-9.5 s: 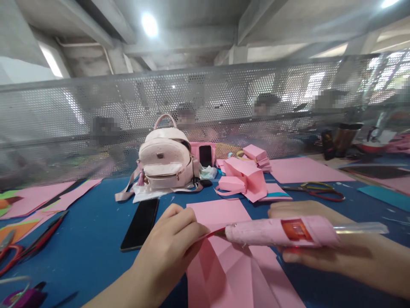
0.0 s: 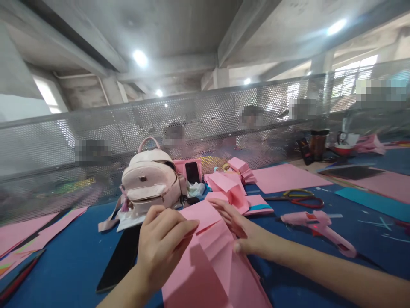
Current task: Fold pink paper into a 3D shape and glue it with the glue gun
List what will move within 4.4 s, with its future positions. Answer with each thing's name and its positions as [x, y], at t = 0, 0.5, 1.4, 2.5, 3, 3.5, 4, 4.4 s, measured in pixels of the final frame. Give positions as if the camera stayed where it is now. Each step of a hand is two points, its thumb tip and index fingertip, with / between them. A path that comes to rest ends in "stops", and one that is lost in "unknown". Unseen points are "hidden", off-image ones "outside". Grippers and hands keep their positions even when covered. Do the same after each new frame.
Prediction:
folded pink paper: [215, 244] [214, 240] [217, 237] [218, 236] [216, 232] [214, 235] stops
left hand: [191, 221]/[198, 223] [192, 222]/[199, 223] [193, 225]/[199, 229] [192, 225]/[199, 232] [190, 239]/[200, 251] [190, 220]/[196, 214] [190, 220]/[197, 223] [177, 213]/[181, 212]
right hand: [239, 248]/[209, 199] [226, 240]/[206, 200] [224, 229]/[208, 199] [223, 225]/[210, 199] [226, 214]/[213, 193] [226, 215]/[210, 202] [224, 226]/[207, 208] [224, 226]/[209, 205]

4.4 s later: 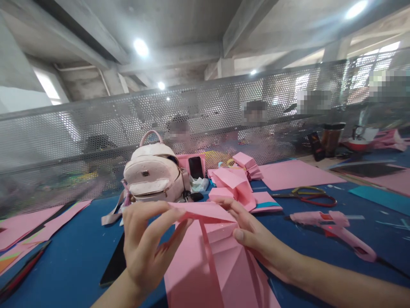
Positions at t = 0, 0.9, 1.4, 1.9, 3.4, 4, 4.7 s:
folded pink paper: [222, 241] [221, 241] [221, 241] [223, 241] [223, 248] [225, 250] [226, 250]
left hand: [182, 213]/[187, 213] [191, 218]/[198, 227] [195, 223]/[202, 234] [197, 230]/[205, 239] [203, 248]/[209, 251] [205, 248]/[213, 251] [208, 253]/[214, 251]

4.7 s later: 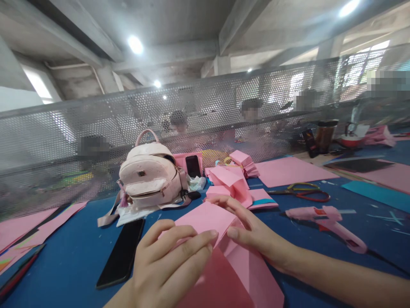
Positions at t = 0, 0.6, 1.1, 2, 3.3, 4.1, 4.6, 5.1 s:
left hand: [203, 252]/[210, 249] [208, 251]/[214, 255] [211, 247]/[214, 263] [209, 247]/[214, 263] [206, 246]/[213, 262] [202, 241]/[209, 258] [204, 244]/[212, 261] [205, 247]/[212, 265]
right hand: [226, 230]/[211, 203] [226, 233]/[210, 204] [227, 237]/[209, 205] [228, 237]/[209, 204] [226, 232]/[208, 205] [232, 221]/[210, 205] [232, 220]/[209, 203] [231, 223]/[209, 204]

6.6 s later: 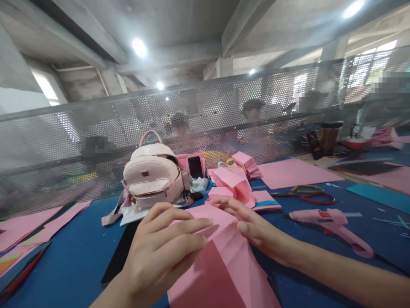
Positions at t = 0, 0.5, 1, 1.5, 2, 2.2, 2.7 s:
folded pink paper: [224, 243] [222, 241] [222, 232] [215, 221] [211, 224] [207, 222] [214, 229]
left hand: [199, 237]/[208, 247] [194, 231]/[205, 235] [193, 244]/[196, 253] [209, 224]/[216, 226] [213, 226]/[221, 226] [206, 228]/[211, 230] [202, 239]/[216, 256]
right hand: [237, 222]/[212, 203] [237, 225]/[213, 204] [236, 206]/[216, 196] [232, 212]/[219, 190] [231, 228]/[220, 192] [236, 223]/[218, 191] [226, 223]/[216, 193]

